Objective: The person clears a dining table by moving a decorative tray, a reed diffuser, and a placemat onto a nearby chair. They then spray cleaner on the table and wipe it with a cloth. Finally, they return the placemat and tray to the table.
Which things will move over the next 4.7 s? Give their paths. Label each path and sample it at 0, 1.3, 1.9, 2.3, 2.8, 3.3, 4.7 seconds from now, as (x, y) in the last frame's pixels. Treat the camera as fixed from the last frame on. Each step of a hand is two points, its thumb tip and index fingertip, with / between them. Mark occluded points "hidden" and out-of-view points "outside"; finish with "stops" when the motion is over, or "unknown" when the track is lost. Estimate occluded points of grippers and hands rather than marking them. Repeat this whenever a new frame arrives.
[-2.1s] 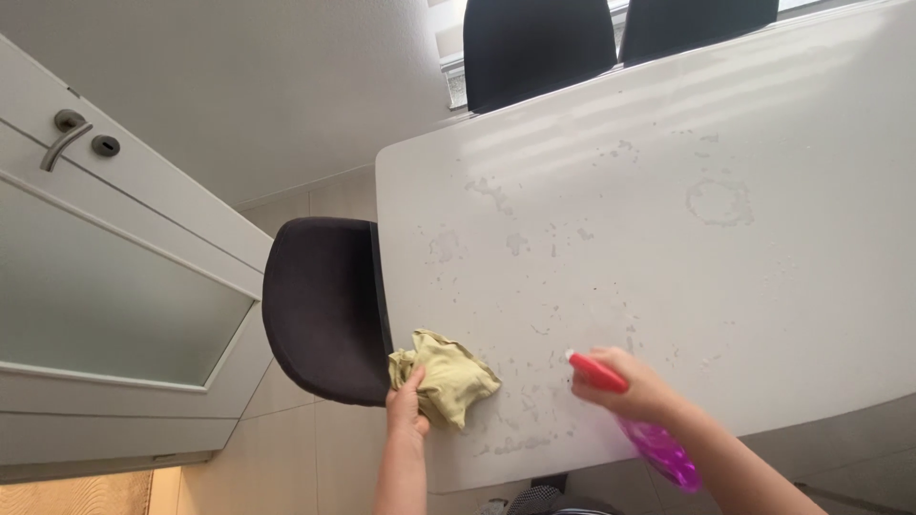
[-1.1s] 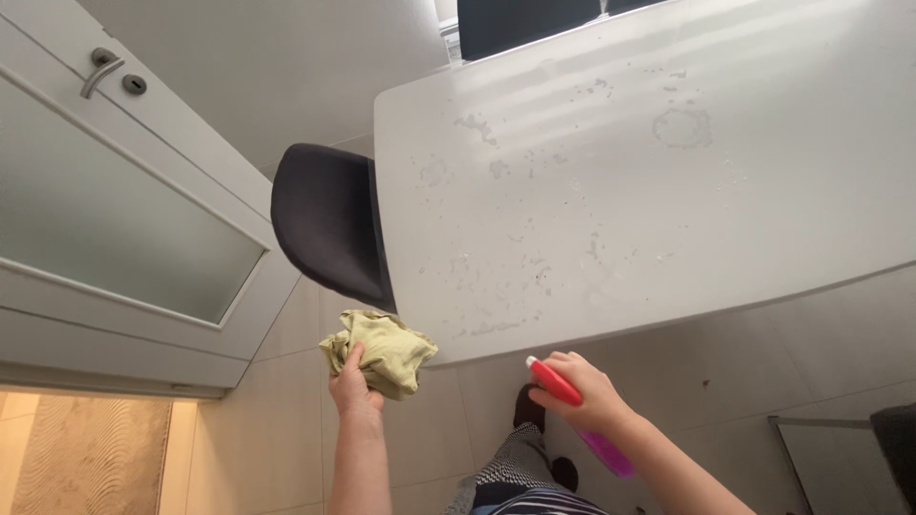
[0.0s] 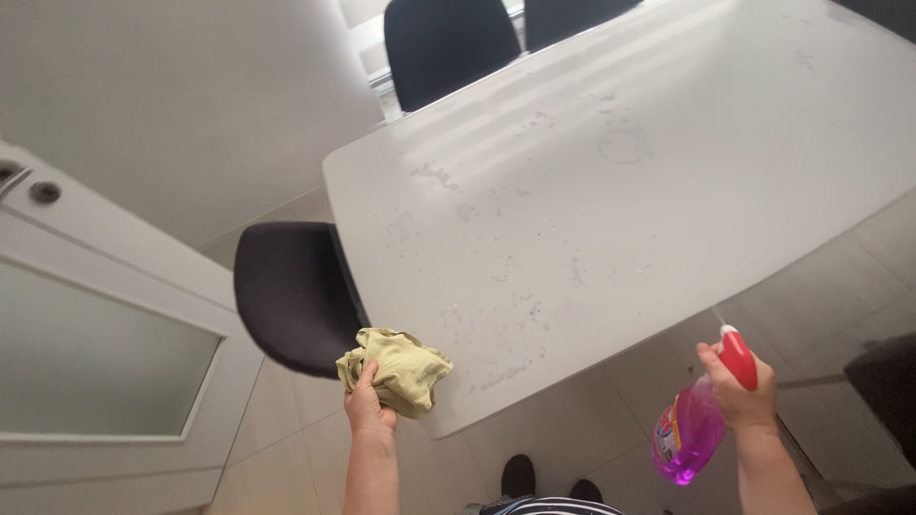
yellow cleaning cloth: (399, 369) (454, 309) (475, 312) (482, 314) (490, 324) (494, 331) (825, 386)
purple spray bottle with red trigger: (694, 422) (762, 370) (857, 237) (800, 229) (687, 341) (750, 404) outside
left hand: (375, 362)/(359, 361) (439, 299)/(422, 303) (458, 305)/(440, 308) (465, 304)/(449, 310) (472, 313)/(455, 318) (479, 316)/(460, 321) (827, 368)/(791, 345)
right hand: (701, 352)/(699, 364) (799, 307)/(803, 322) (892, 164)/(895, 172) (780, 162)/(779, 177) (636, 294)/(648, 300) (746, 334)/(756, 352) outside

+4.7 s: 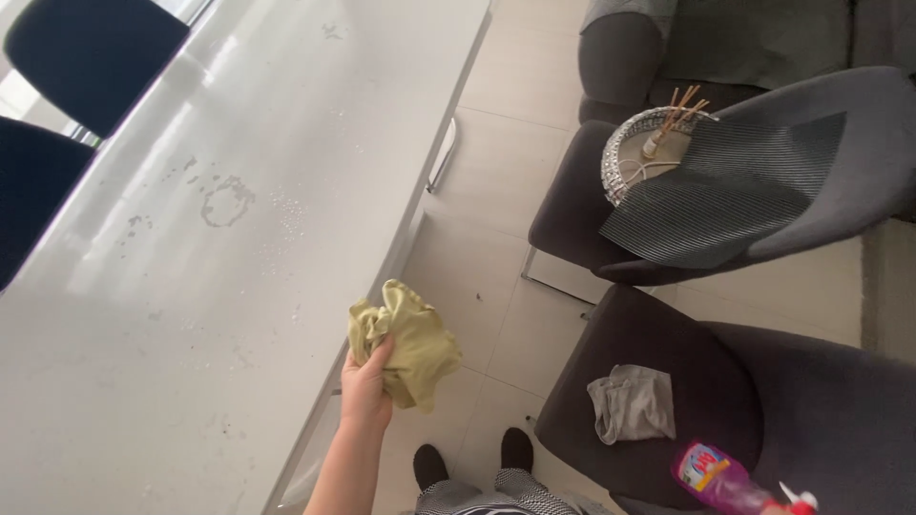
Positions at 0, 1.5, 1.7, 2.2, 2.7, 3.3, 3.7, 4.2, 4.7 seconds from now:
yellow cleaning cloth: (408, 343) (277, 385) (241, 400) (203, 409) (176, 317) (318, 176) (299, 187) (194, 364) (244, 242)
left hand: (389, 337)/(376, 325) (198, 405)/(214, 395) (134, 415)/(145, 412) (107, 426)/(81, 454) (180, 299)/(195, 292) (209, 342)/(202, 340) (150, 431)/(131, 435) (134, 453)/(114, 459) outside
right hand: (745, 448)/(768, 455) (308, 317)/(309, 316) (282, 286)/(308, 282) (254, 297)/(268, 295) (226, 312)/(219, 323) (312, 157)/(317, 166) (270, 209)/(279, 176) (193, 392)/(161, 388) (242, 263)/(223, 246)

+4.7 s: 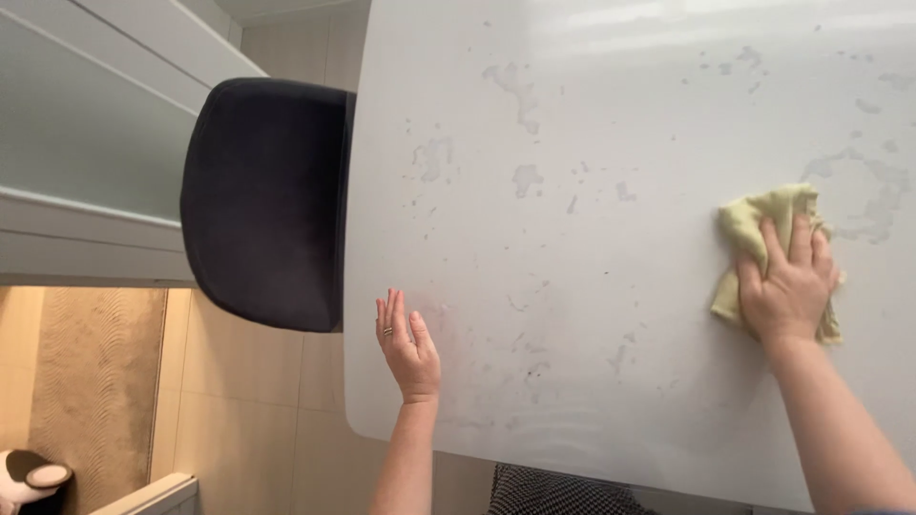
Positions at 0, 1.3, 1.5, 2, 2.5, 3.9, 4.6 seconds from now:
yellow cleaning cloth: (777, 259) (612, 336) (650, 253) (628, 247) (616, 221) (416, 402) (424, 375)
left hand: (414, 317)/(402, 295) (384, 332)/(373, 311) (391, 324)/(380, 305) (400, 323)/(390, 304) (354, 351)/(342, 332) (294, 411)/(323, 385) (330, 373)/(322, 357)
right hand: (734, 260)/(754, 226) (588, 338)/(573, 302) (618, 272)/(621, 246) (593, 256)/(597, 224) (583, 229)/(587, 191) (410, 433)/(368, 418) (408, 404)/(383, 384)

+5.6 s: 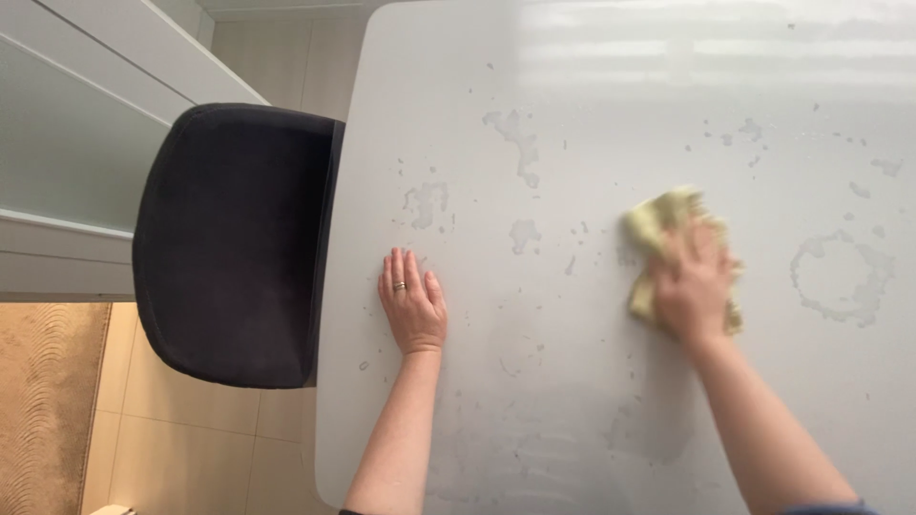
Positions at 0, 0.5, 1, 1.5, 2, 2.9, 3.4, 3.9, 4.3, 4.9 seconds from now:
yellow cleaning cloth: (683, 260) (503, 269) (655, 152) (553, 273) (524, 162) (456, 159) (715, 81) (406, 62) (373, 266) (660, 27)
right hand: (652, 262)/(663, 235) (480, 291)/(467, 258) (621, 157)/(636, 119) (526, 287)/(519, 255) (492, 170)/(494, 141) (447, 174)/(409, 146) (688, 70)/(712, 45) (378, 76)/(364, 53) (365, 302)/(333, 291) (643, 32)/outside

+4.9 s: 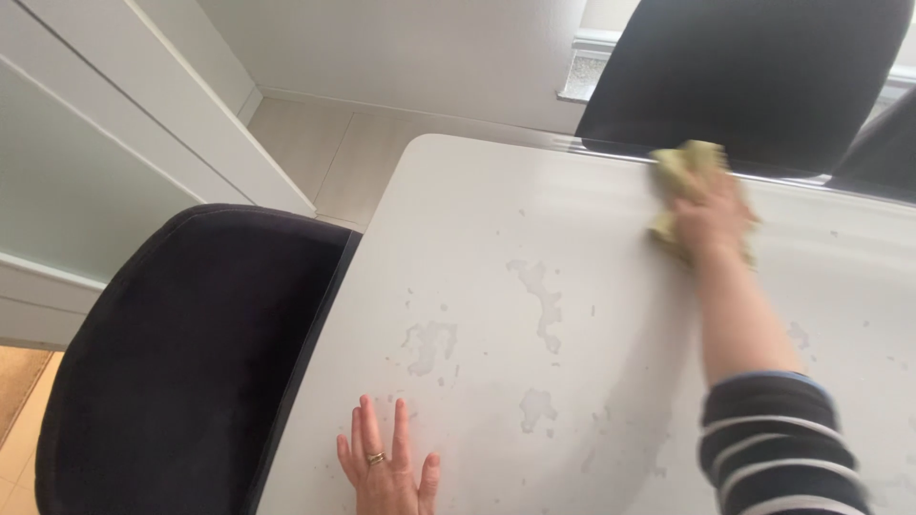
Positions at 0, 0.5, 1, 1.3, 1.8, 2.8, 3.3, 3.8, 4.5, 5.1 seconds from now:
yellow cleaning cloth: (701, 203) (733, 362) outside outside outside outside outside outside outside outside
left hand: (434, 454)/(400, 403) (436, 448)/(392, 401) (442, 506)/(409, 462) outside outside outside outside outside outside outside
right hand: (684, 205)/(702, 171) (707, 357)/(712, 314) outside/(585, 502) outside outside outside outside outside outside outside

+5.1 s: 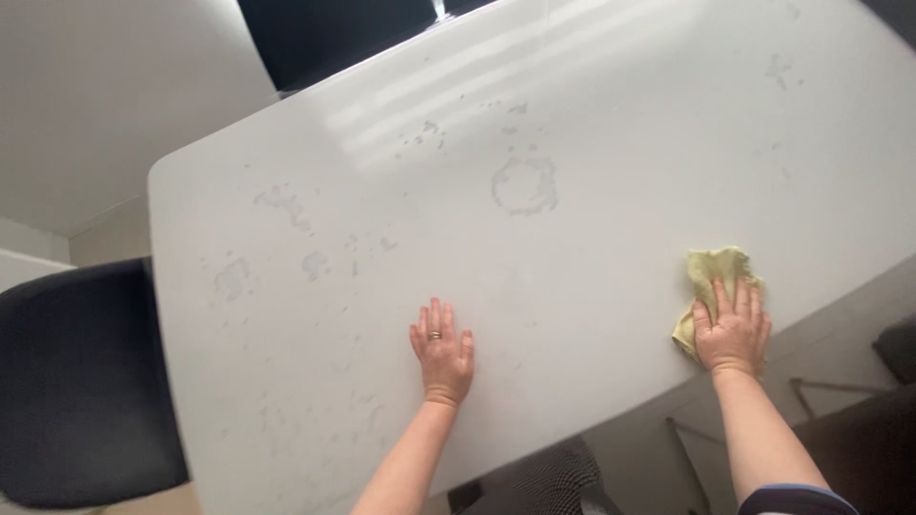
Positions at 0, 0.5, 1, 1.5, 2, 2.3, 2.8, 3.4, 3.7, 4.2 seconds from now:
yellow cleaning cloth: (719, 299) (715, 191) (523, 216) (654, 220) (420, 230) (587, 119) (473, 111) (550, 85) (476, 54) (306, 157)
left hand: (467, 333)/(447, 305) (455, 263)/(427, 245) (438, 265)/(412, 248) (388, 306)/(361, 294) (382, 269)/(351, 255) (372, 250)/(339, 238) (380, 246)/(347, 233) (379, 250)/(345, 234) (381, 249)/(347, 233) (376, 255)/(344, 240)
right hand: (695, 305)/(717, 279) (696, 204)/(704, 172) (520, 230)/(500, 200) (640, 232)/(646, 195) (414, 245)/(394, 231) (574, 128)/(569, 98) (462, 124)/(445, 92) (533, 89)/(537, 67) (456, 60)/(458, 30) (298, 162)/(277, 151)

